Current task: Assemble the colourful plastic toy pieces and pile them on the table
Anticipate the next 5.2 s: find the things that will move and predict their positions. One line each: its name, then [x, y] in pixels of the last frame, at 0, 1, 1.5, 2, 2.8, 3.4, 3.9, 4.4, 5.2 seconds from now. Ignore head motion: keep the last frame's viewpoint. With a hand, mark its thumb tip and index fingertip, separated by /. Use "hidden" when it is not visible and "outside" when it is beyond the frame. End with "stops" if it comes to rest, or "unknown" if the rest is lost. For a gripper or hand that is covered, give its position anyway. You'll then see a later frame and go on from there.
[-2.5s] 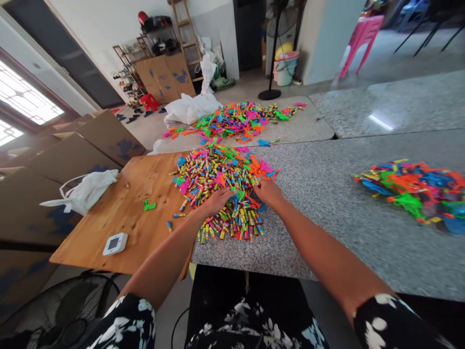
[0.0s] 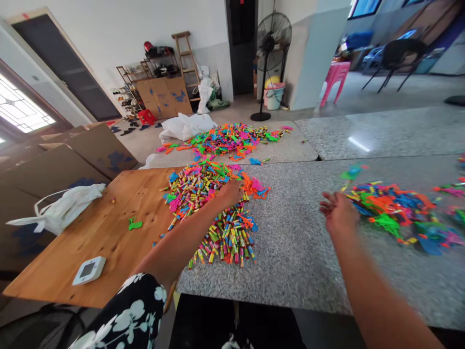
orange plastic toy gun: hidden [247, 206] [239, 197] [241, 209] [246, 238] [249, 238] [251, 247] hidden hidden
wrapped toy tube: hidden hidden hidden [257, 213] [263, 214] [251, 221] [263, 238] hidden hidden
orange and blue toy gun: [258, 188] [258, 188] [258, 188] [258, 188] [258, 188] [258, 188] [258, 188] [258, 188] [241, 203]
blue and orange toy gun: [248, 222] [271, 230] [268, 235] [265, 240] stops
left hand: [245, 192]/[246, 188] [242, 207]/[240, 202] [237, 205]/[235, 200] unknown
right hand: [326, 196]/[323, 195] [271, 226]/[272, 233] [255, 226]/[257, 226] [257, 215]/[259, 213] [257, 219]/[260, 219] [256, 228]/[250, 221] [264, 246]/[257, 238] [300, 215]/[296, 213] [261, 203]/[264, 204]

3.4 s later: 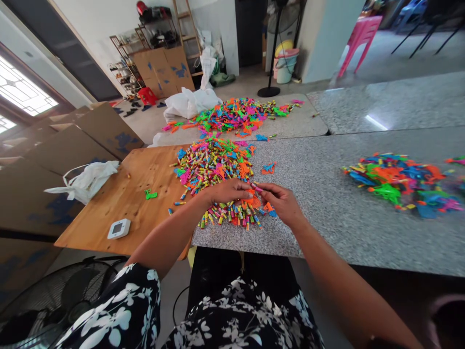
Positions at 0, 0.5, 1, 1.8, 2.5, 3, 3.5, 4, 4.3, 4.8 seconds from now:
wrapped toy tube: [256, 187] [267, 201] hidden hidden hidden hidden hidden hidden hidden hidden
orange and blue toy gun: [268, 169] [268, 169] [268, 169] [248, 173] [254, 171] [261, 170] [296, 171] [334, 172] stops
yellow wrapped toy tube: hidden hidden hidden [269, 171] [267, 174] [272, 175] [302, 169] [331, 164] stops
blue and orange toy gun: [269, 208] [269, 208] [269, 208] [269, 208] [269, 208] [269, 208] [272, 209] [264, 192] [258, 187] [267, 200]
left hand: [255, 198]/[245, 203] [262, 204]/[254, 209] [265, 170]/[263, 167] [254, 169]/[250, 170] [261, 173]/[256, 174] [266, 173]/[262, 177] [270, 212]/[271, 203] [263, 195]/[259, 195] [261, 189]/[253, 193] [270, 202]/[265, 206]
right hand: [261, 192]/[256, 187] [267, 207]/[261, 202] [303, 185]/[299, 184] [266, 174]/[269, 175] [264, 178]/[263, 176] [269, 180]/[269, 179] [310, 175]/[307, 177] [258, 214]/[257, 212] [268, 199]/[271, 203] [274, 195]/[273, 191]

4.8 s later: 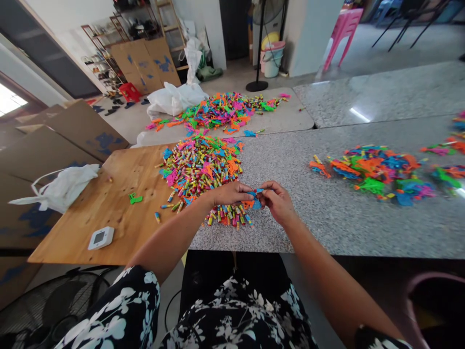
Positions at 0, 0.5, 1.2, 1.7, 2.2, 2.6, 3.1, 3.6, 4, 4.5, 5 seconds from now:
blue and orange toy gun: [254, 199] [253, 204] [323, 137] stops
wrapped toy tube: [261, 192] [263, 200] [336, 136] stops
pink plastic toy gun: hidden hidden [232, 187] [238, 182] [241, 184] [243, 183] [243, 187] [353, 168] stops
pink and orange toy gun: hidden hidden hidden hidden hidden hidden hidden hidden [207, 165] [239, 177] [246, 190]
wrapped toy tube: hidden hidden hidden hidden hidden hidden hidden hidden [241, 200] [254, 177] [255, 186]
left hand: [258, 200]/[254, 204] [260, 204]/[250, 208] [235, 193]/[229, 182] [239, 179]/[233, 180] [246, 179]/[236, 179] [248, 177]/[238, 177] [249, 180]/[241, 181] [215, 169]/[208, 166] [213, 171]/[207, 165] [245, 185]/[241, 188] [243, 188]/[247, 188]
right hand: [262, 192]/[261, 189] [264, 204]/[261, 200] [247, 192]/[246, 191] [249, 184]/[252, 184] [253, 185]/[252, 184] [256, 184]/[253, 190] [253, 187]/[253, 196] [285, 179]/[283, 182] [239, 202]/[236, 201] [254, 178]/[258, 177] [255, 184]/[253, 184]

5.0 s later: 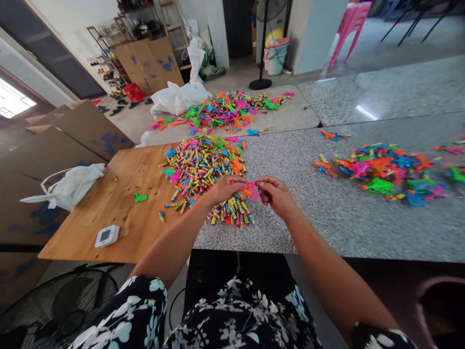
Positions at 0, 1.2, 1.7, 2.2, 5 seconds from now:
pink and orange toy gun: [250, 190] [286, 174] [346, 177] [346, 177] hidden
wrapped toy tube: [259, 186] [295, 186] hidden hidden hidden
orange plastic toy gun: [238, 166] hidden [238, 164] [243, 174] hidden
wrapped toy tube: hidden hidden [247, 185] [254, 179] hidden
left hand: [247, 187]/[251, 187] [249, 173]/[244, 176] [238, 170]/[235, 165] [245, 179]/[241, 180] [180, 173]/[173, 171]
right hand: [259, 184]/[257, 184] [295, 179]/[292, 182] [247, 189]/[249, 188] [253, 184]/[252, 180] [251, 225]/[254, 223]

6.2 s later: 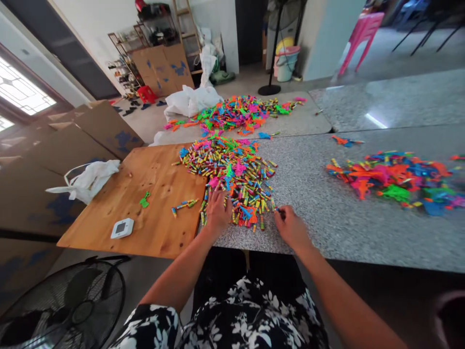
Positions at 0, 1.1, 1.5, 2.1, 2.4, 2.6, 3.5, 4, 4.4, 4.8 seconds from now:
orange and blue toy gun: [248, 214] [258, 222] [260, 225] hidden hidden hidden hidden hidden hidden hidden
wrapped toy tube: [280, 211] [267, 213] [269, 219] hidden hidden hidden hidden hidden hidden hidden
green and blue toy gun: [229, 174] [229, 174] [229, 174] [228, 167] [245, 179] [254, 186] [261, 187] [320, 166] hidden hidden
yellow wrapped toy tube: hidden [282, 204] [282, 204] [281, 203] [275, 188] [269, 186] [274, 190] [326, 177] hidden hidden
left hand: [230, 199]/[233, 193] [263, 220]/[255, 221] [266, 221]/[258, 222] [233, 170]/[228, 170] [248, 183]/[243, 181] [258, 189]/[254, 186] [267, 190]/[262, 191] [245, 177]/[242, 176] [235, 190]/[224, 184] [234, 179]/[229, 184]
right hand: [276, 213]/[277, 211] [268, 215]/[261, 211] [270, 223]/[264, 218] [281, 205]/[282, 206] [271, 192]/[276, 192] [265, 189]/[266, 188] [272, 192]/[271, 193] [323, 177]/[317, 179] [264, 206]/[264, 206] [261, 208]/[262, 212]

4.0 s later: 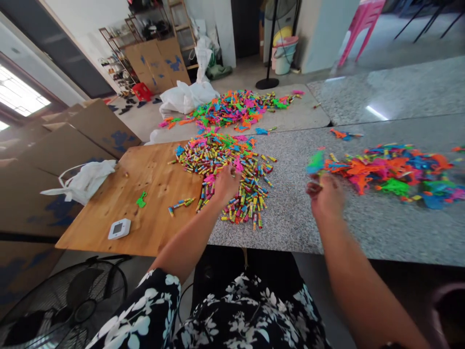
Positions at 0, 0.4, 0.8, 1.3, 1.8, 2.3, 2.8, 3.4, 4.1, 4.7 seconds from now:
blue and orange toy gun: hidden hidden [222, 186] [244, 190] [246, 191] [257, 194] hidden hidden hidden hidden
yellow wrapped toy tube: hidden hidden [258, 201] [255, 192] [258, 192] [269, 195] hidden hidden hidden hidden
pink plastic toy gun: [238, 166] [238, 166] [238, 166] [238, 166] [238, 166] [238, 166] [235, 163] [236, 182] [244, 182] [264, 181]
wrapped toy tube: hidden hidden hidden hidden hidden hidden [263, 190] [267, 183] [258, 186] [275, 187]
left hand: [241, 175]/[238, 174] [231, 188]/[221, 183] [229, 178]/[225, 182] [249, 185]/[244, 184] [251, 187]/[246, 186] [256, 177]/[252, 182] [238, 168]/[234, 167] [243, 180]/[242, 180] [250, 180]/[250, 180] [235, 175]/[233, 175]
right hand: [319, 173]/[314, 175] [261, 204]/[261, 204] [258, 206]/[259, 210] [255, 196]/[252, 191] [258, 194]/[254, 190] [272, 196]/[269, 197] [261, 192]/[261, 189] [259, 184]/[261, 186] [257, 189]/[257, 184] [275, 184]/[276, 184]

